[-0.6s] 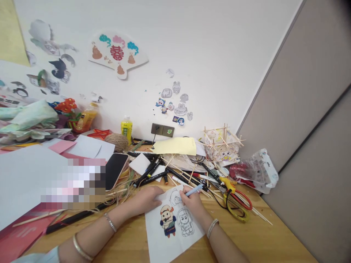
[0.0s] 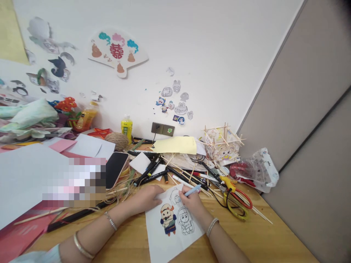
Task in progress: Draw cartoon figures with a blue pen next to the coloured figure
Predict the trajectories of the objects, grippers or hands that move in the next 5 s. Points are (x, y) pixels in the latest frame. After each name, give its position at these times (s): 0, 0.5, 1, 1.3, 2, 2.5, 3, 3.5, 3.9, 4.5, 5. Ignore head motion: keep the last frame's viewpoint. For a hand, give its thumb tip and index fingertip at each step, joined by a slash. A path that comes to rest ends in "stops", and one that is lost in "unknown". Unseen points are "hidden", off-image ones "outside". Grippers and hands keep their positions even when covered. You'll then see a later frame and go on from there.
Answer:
light blue pen: (191, 191) (192, 191) (192, 190) (193, 190) (192, 190) (202, 185) (192, 190) stops
right hand: (180, 193)/(184, 198) (180, 193)/(185, 198) (181, 193)/(186, 198) (181, 192)/(186, 197) (181, 193)/(187, 198) (189, 182)/(192, 191) (179, 193)/(184, 199) (179, 193)/(183, 199) (179, 194)/(183, 200) (182, 191)/(186, 197) (182, 191)/(186, 198)

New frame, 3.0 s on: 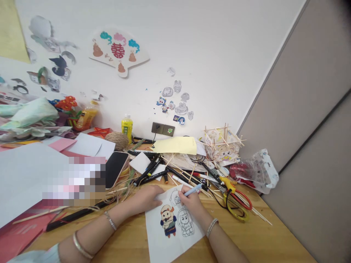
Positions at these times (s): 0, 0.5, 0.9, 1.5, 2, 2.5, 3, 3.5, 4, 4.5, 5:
light blue pen: (192, 191) (191, 191) (191, 191) (193, 190) (193, 190) (212, 184) (200, 188) (200, 189) (201, 189) (201, 189) (195, 189)
white sheet with cartoon figures: (173, 222) (173, 222) (173, 222) (173, 222) (173, 221) (171, 218) (172, 211) (170, 211) (169, 215) (169, 218) (170, 221)
left hand: (160, 203)/(163, 200) (160, 203)/(163, 200) (159, 203)/(163, 199) (159, 203)/(162, 201) (160, 203)/(163, 201) (156, 197)/(164, 196) (159, 195)/(164, 194) (161, 192)/(164, 191) (160, 196)/(161, 193) (159, 195)/(161, 193) (159, 202)/(163, 192)
right hand: (179, 193)/(184, 199) (178, 194)/(183, 200) (178, 194)/(183, 200) (181, 191)/(186, 198) (182, 192)/(186, 198) (200, 176)/(200, 184) (189, 180)/(186, 182) (188, 180)/(186, 182) (192, 178)/(187, 180) (188, 181)/(185, 184) (182, 188)/(187, 195)

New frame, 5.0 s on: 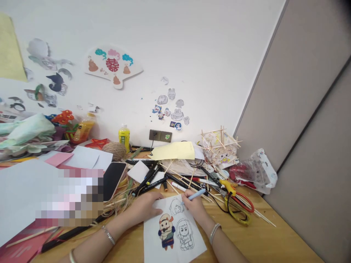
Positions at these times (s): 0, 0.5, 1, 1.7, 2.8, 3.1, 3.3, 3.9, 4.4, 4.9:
light blue pen: (196, 195) (194, 196) (194, 196) (195, 195) (203, 193) (197, 199) (197, 199) (198, 198) (198, 196) (194, 198)
white sheet with cartoon figures: (172, 232) (173, 233) (172, 234) (173, 233) (172, 231) (171, 230) (171, 229) (169, 222) (170, 226) (171, 232)
left hand: (159, 212)/(163, 201) (159, 212)/(166, 199) (160, 212)/(166, 202) (160, 212)/(166, 204) (159, 213)/(164, 208) (161, 212)/(160, 212) (162, 218)/(167, 205) (160, 212)/(164, 202) (167, 215)/(164, 208) (167, 215)/(165, 208)
right hand: (182, 195)/(187, 202) (183, 197)/(188, 203) (183, 197)/(189, 202) (185, 197)/(190, 202) (190, 185)/(187, 191) (180, 196)/(183, 202) (179, 196)/(183, 202) (182, 193)/(185, 196) (184, 191)/(183, 196) (180, 200)/(185, 206)

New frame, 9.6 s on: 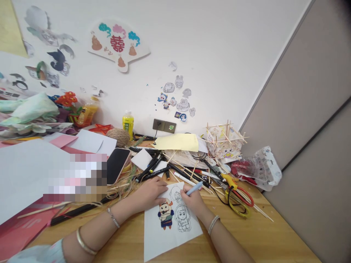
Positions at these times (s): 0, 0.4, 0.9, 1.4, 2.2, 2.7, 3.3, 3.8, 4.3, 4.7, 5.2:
light blue pen: (193, 189) (193, 189) (193, 189) (193, 190) (192, 191) (193, 191) (204, 186) (198, 191) (196, 188) (193, 190) (192, 192)
right hand: (181, 191)/(187, 197) (181, 192)/(187, 196) (182, 191)/(187, 195) (180, 193)/(186, 198) (180, 193)/(186, 198) (179, 193)/(185, 199) (189, 180)/(192, 188) (182, 184)/(184, 187) (180, 186)/(184, 195) (178, 190)/(182, 199) (178, 191)/(181, 200)

